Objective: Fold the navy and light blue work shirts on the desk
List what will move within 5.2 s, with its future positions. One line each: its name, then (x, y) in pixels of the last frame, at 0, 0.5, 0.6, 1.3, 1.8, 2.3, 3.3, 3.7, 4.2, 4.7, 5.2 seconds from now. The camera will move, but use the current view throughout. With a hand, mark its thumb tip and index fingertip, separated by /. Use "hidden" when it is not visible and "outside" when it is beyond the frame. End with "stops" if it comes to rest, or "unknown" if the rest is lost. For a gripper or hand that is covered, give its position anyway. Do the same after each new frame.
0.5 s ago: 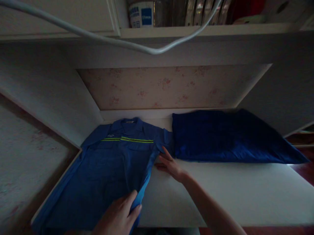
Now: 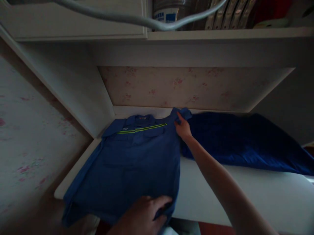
light blue work shirt with thin yellow stripes: (132, 166) (163, 164) (166, 169) (163, 162) (160, 166) stops
left hand: (164, 222)/(173, 202) (180, 180)/(183, 175) (161, 154)/(164, 151) (119, 133)/(115, 132) (133, 127)/(133, 124) (126, 125)/(124, 122) (133, 156)/(132, 147) (106, 166)/(108, 158) (116, 199)/(119, 182) (108, 185)/(107, 169) (138, 132)/(136, 129)
right hand: (175, 122)/(177, 112) (226, 139)/(232, 133) (222, 134)/(227, 127) (212, 129)/(214, 126) (192, 130)/(191, 126) (201, 128)/(202, 126) (191, 147)/(191, 140) (197, 152)/(197, 145) (211, 202)/(210, 186) (225, 199)/(227, 185) (182, 135)/(181, 131)

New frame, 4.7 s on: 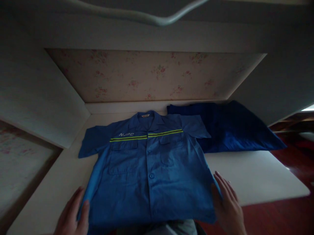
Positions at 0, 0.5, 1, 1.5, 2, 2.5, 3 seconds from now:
light blue work shirt with thin yellow stripes: (150, 170) (150, 170) (150, 170) (150, 170) (150, 170) (149, 168) (150, 163)
left hand: (86, 206)/(81, 187) (120, 133)/(119, 128) (101, 129)/(96, 126) (103, 128)/(98, 123) (134, 128)/(130, 122) unknown
right hand: (214, 189)/(214, 175) (169, 130)/(168, 125) (170, 129)/(171, 125) (170, 128)/(170, 124) (170, 129)/(170, 124) (206, 122)/(205, 127) (195, 116)/(195, 115)

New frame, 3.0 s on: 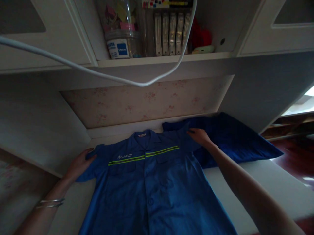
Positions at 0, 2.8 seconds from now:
light blue work shirt with thin yellow stripes: (148, 186) (138, 234)
left hand: (96, 154)/(93, 149) (46, 227)/(48, 225)
right hand: (188, 132)/(188, 131) (198, 176)/(200, 178)

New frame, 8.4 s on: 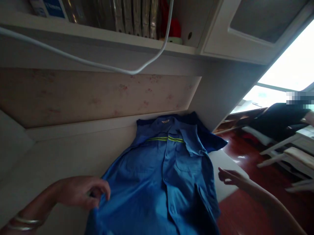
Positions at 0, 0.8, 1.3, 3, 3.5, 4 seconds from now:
light blue work shirt with thin yellow stripes: hidden (146, 189) (61, 212) (62, 189) stops
navy work shirt with reflective stripe: (204, 134) (204, 134) (204, 134) hidden (177, 176) (185, 183)
right hand: (219, 170)/(218, 176) (170, 143)/(169, 142) unknown

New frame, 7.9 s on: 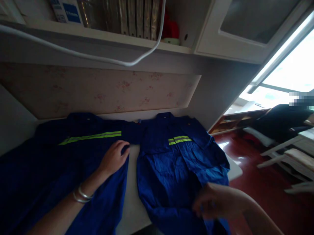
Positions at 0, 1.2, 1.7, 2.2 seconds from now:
navy work shirt with reflective stripe: (182, 173) (179, 180) (31, 186) (70, 170)
left hand: (128, 149)/(129, 144) (128, 181)/(129, 167) unknown
right hand: (203, 217)/(197, 213) (222, 138)/(219, 139) (155, 95)/(154, 94) unknown

